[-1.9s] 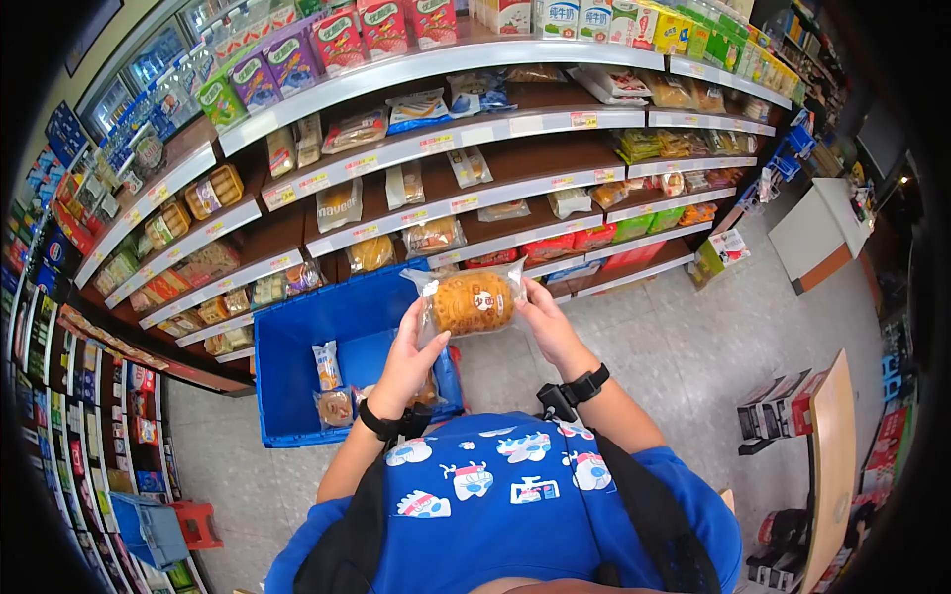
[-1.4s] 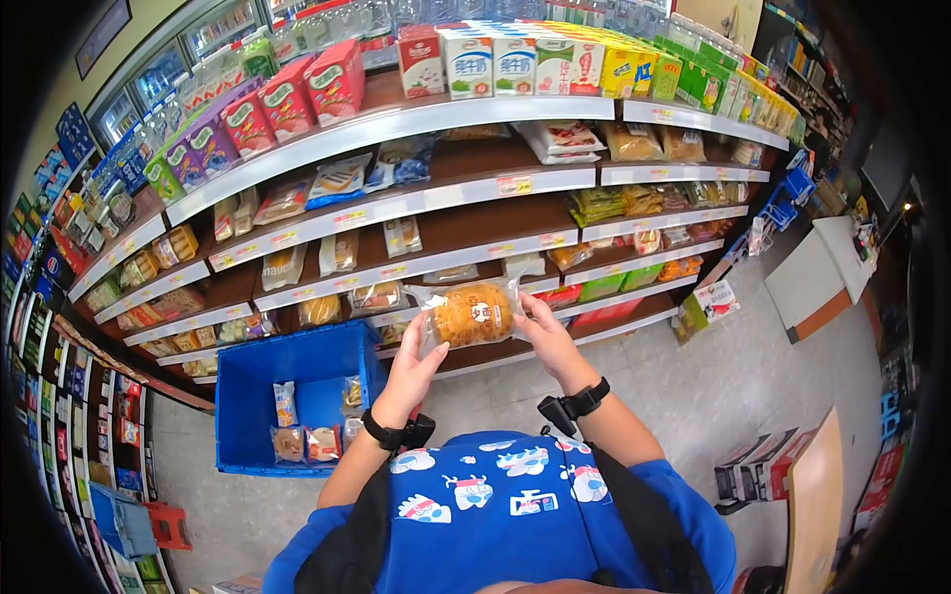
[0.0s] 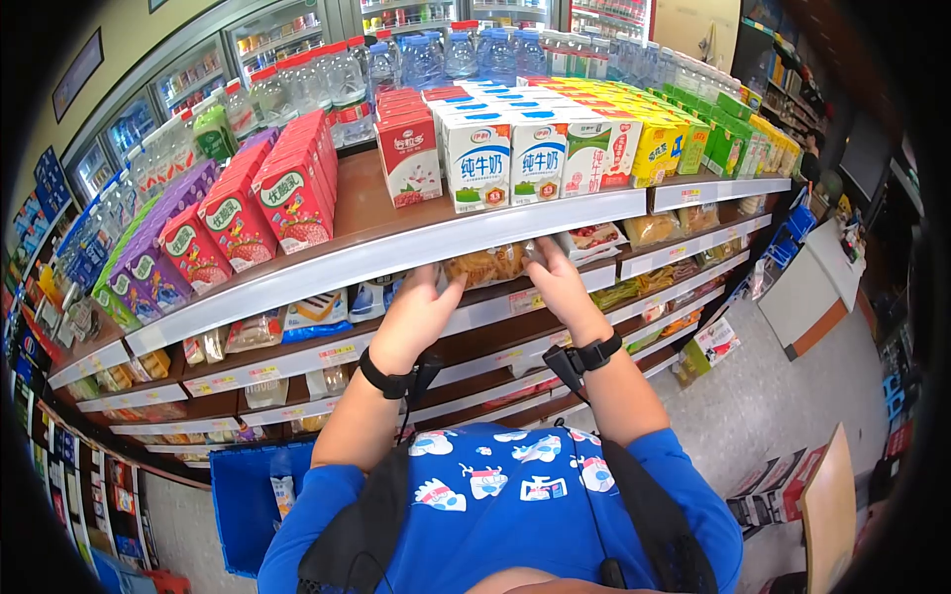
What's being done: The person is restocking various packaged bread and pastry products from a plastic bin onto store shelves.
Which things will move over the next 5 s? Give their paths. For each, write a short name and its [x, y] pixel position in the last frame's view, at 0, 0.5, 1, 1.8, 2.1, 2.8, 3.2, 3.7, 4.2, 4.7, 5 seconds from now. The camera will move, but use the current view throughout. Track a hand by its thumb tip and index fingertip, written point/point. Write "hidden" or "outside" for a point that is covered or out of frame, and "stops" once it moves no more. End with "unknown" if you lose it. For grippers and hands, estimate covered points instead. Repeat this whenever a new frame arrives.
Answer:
left hand: [463, 279]/[443, 240] [458, 267]/[443, 242] [456, 320]/[449, 292] [393, 542]/[388, 525] [356, 578]/[351, 562] outside/[265, 589] outside/[263, 581] [252, 550]/[256, 541] [303, 514]/[311, 514] [344, 517]/[348, 517] [347, 516]/[355, 512]
right hand: [527, 262]/[532, 231] [520, 262]/[528, 231] [574, 289]/[559, 281] [522, 465]/[513, 462] [488, 499]/[480, 495] [368, 568]/[364, 562] [366, 548]/[356, 548] [329, 528]/[328, 525] [353, 528]/[360, 521] [363, 524]/[388, 515] [352, 516]/[377, 513]

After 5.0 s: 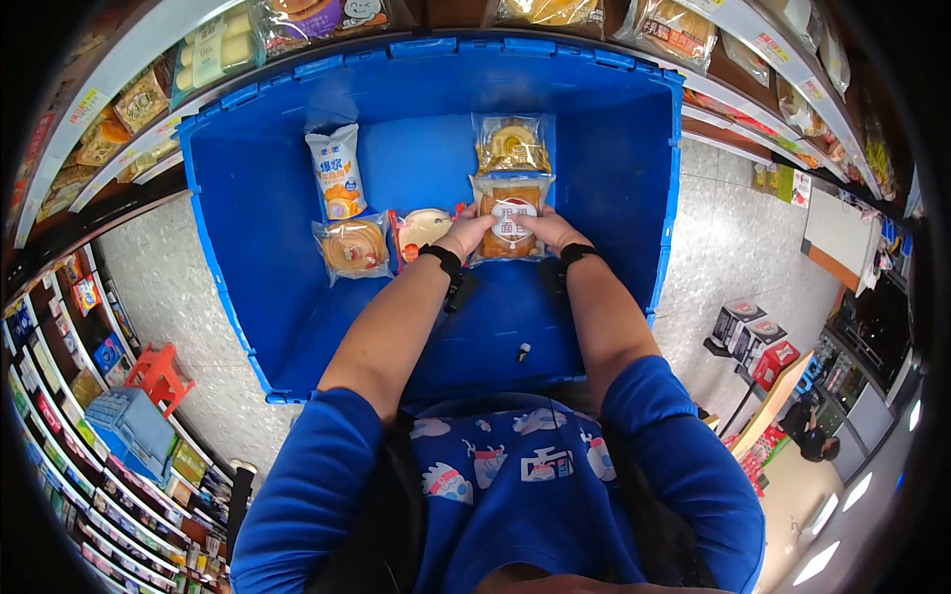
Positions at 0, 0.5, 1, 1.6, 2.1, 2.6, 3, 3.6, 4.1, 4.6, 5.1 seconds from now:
square brown bread pack with round white label: [511, 218] [512, 219] [608, 474] [758, 495] [808, 439] [828, 392] [868, 317] [881, 276] [882, 270] [898, 241] hidden
left hand: [499, 215]/[492, 203] [500, 228]/[503, 209] outside [698, 588]/[753, 565] [792, 485]/[821, 454] [825, 427]/[845, 393] [872, 343]/[884, 308] [885, 298]/[890, 266] [884, 292]/[888, 266] [902, 262]/[907, 235] unknown
right hand: [511, 216]/[533, 209] [523, 224]/[534, 208] [643, 585]/[723, 496] [753, 546]/[805, 493] [802, 478]/[823, 446] unknown

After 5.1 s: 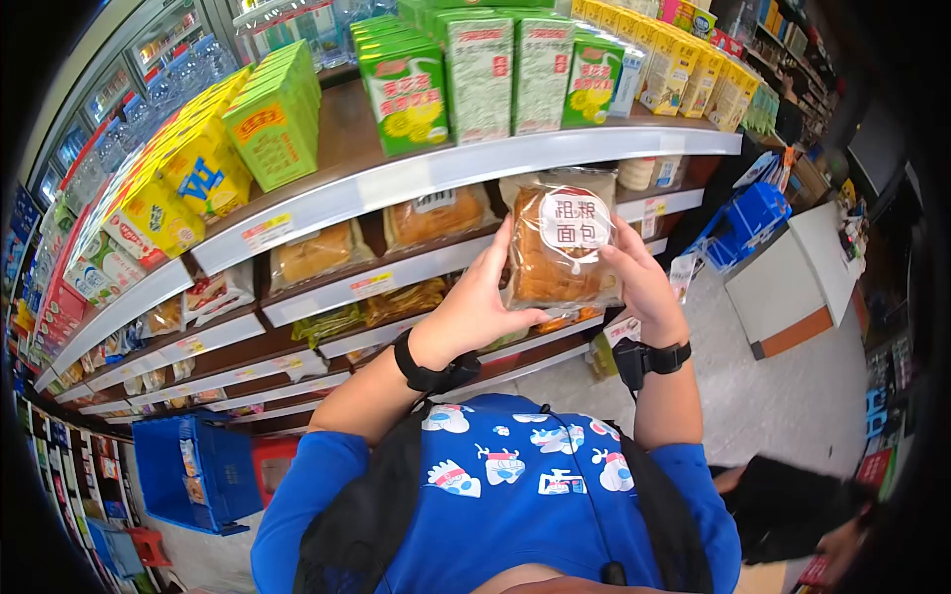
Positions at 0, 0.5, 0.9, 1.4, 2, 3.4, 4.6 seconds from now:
square brown bread pack with round white label: [563, 239] [578, 186] [568, 190] [569, 188] [563, 195] stops
left hand: [538, 316]/[512, 219] [574, 209]/[540, 160] [573, 201]/[538, 165] [615, 287]/[600, 261] [554, 339]/[559, 350] [288, 460]/[282, 443] [221, 485]/[217, 471]
right hand: [606, 243]/[603, 215] [603, 156]/[587, 154] [581, 155]/[571, 149] [604, 180]/[603, 165] [521, 239]/[505, 240] [432, 389]/[423, 384] [323, 428]/[318, 423]

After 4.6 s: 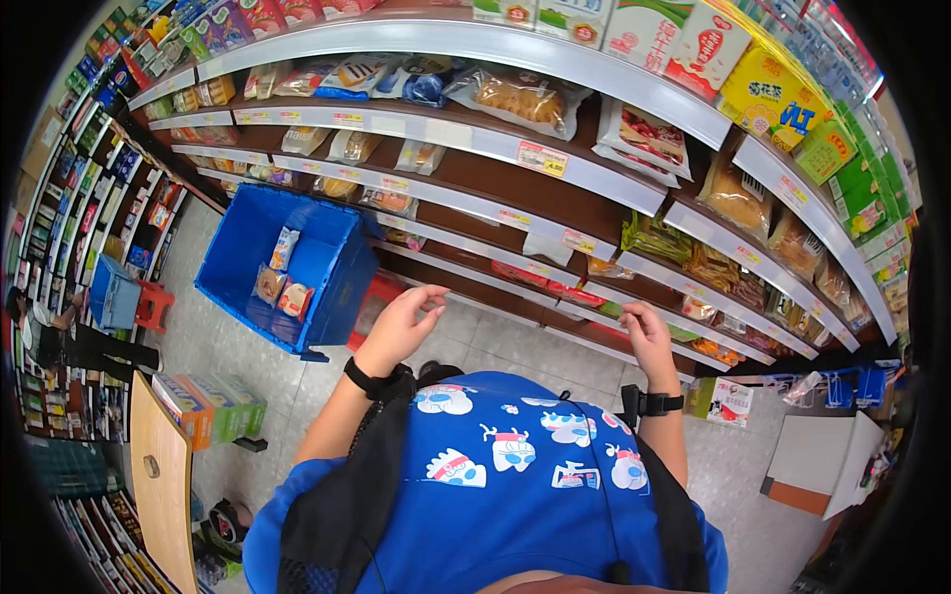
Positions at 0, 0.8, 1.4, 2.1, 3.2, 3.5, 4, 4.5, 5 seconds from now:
round yellow cake in clear and gold packet: hidden [345, 267] [345, 267] [345, 267] [345, 267] [345, 267] [345, 267] [340, 264] [326, 278]
left hand: [440, 311]/[445, 291] [254, 270]/[258, 259] [234, 317]/[235, 306] [199, 274]/[203, 265] [185, 264]/[192, 259] [241, 242]/[251, 243] [298, 256]/[306, 257] [310, 250]/[318, 253] [310, 262]/[316, 270]
right hand: [629, 317]/[624, 311] [443, 294]/[440, 287] [419, 305]/[419, 298] [344, 314]/[347, 306] [266, 249]/[268, 243] [287, 238]/[293, 237] [341, 262]/[358, 265] [334, 260]/[352, 264] [321, 266]/[325, 272]

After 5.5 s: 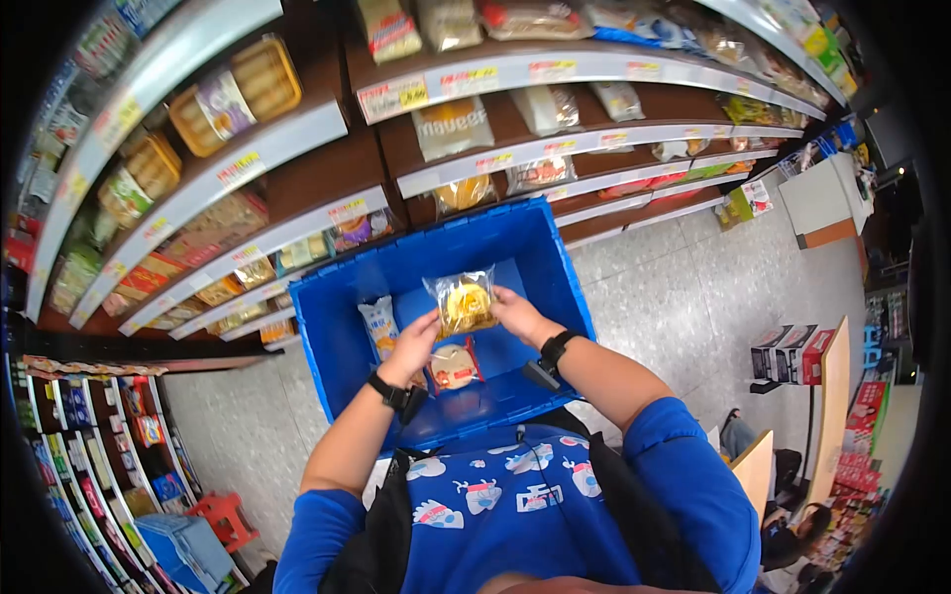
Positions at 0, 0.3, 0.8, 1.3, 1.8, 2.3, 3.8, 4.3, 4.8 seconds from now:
round yellow cake in clear and gold packet: [464, 303] [466, 317] [583, 340] [684, 340] [733, 305] [738, 216] [778, 151] [763, 112] [763, 113]
left hand: [439, 322]/[445, 312] [439, 353]/[442, 334] [576, 386]/[558, 355] [692, 382]/[681, 350] [737, 328]/[727, 300] [741, 226]/[735, 207] [787, 157]/[776, 144] [765, 112]/[761, 106] [764, 100]/[760, 94]
right hand: [489, 307]/[482, 290] [504, 333]/[496, 300] [634, 353]/[620, 319] [722, 347]/[710, 318] [764, 319]/[758, 296] [765, 231]/[758, 215] [794, 163]/[787, 151] [778, 117]/[771, 107] [771, 105]/[766, 98]

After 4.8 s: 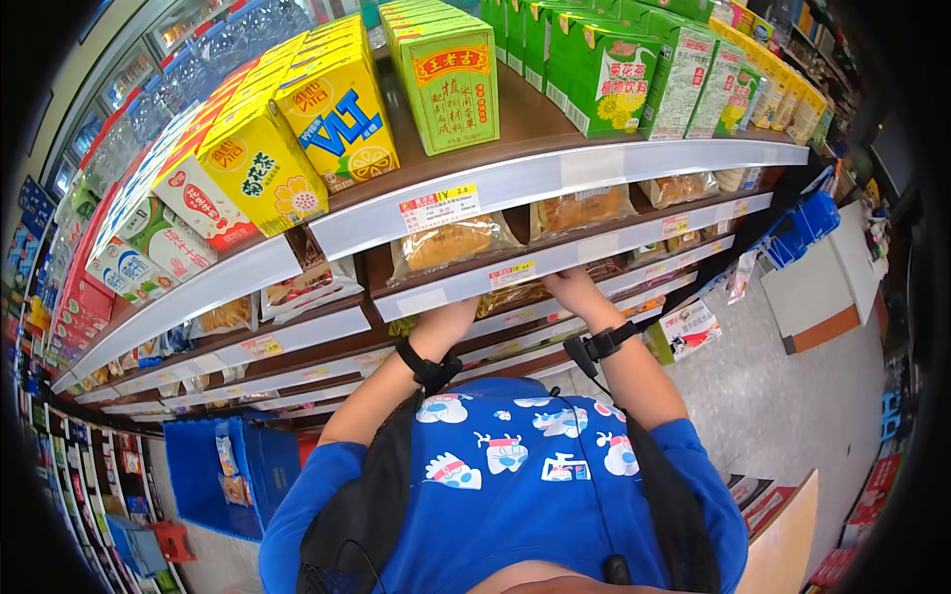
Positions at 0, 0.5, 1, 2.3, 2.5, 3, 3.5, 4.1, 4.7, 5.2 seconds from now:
left hand: [477, 281]/[478, 268] [459, 326]/[451, 310] [453, 408]/[448, 387] [322, 433]/[324, 412] [319, 452]/[320, 434] [351, 503]/[352, 485] [266, 518]/[267, 504] [224, 540]/[223, 528] [232, 557]/[228, 545] [198, 545]/[196, 534]
right hand: [540, 269]/[537, 253] [586, 283]/[576, 271] [603, 311]/[593, 307] [530, 438]/[521, 430] [524, 429]/[515, 419] [479, 482]/[469, 474] [370, 522]/[363, 514] [316, 542]/[310, 533] [291, 539]/[285, 532] [253, 549]/[250, 541]

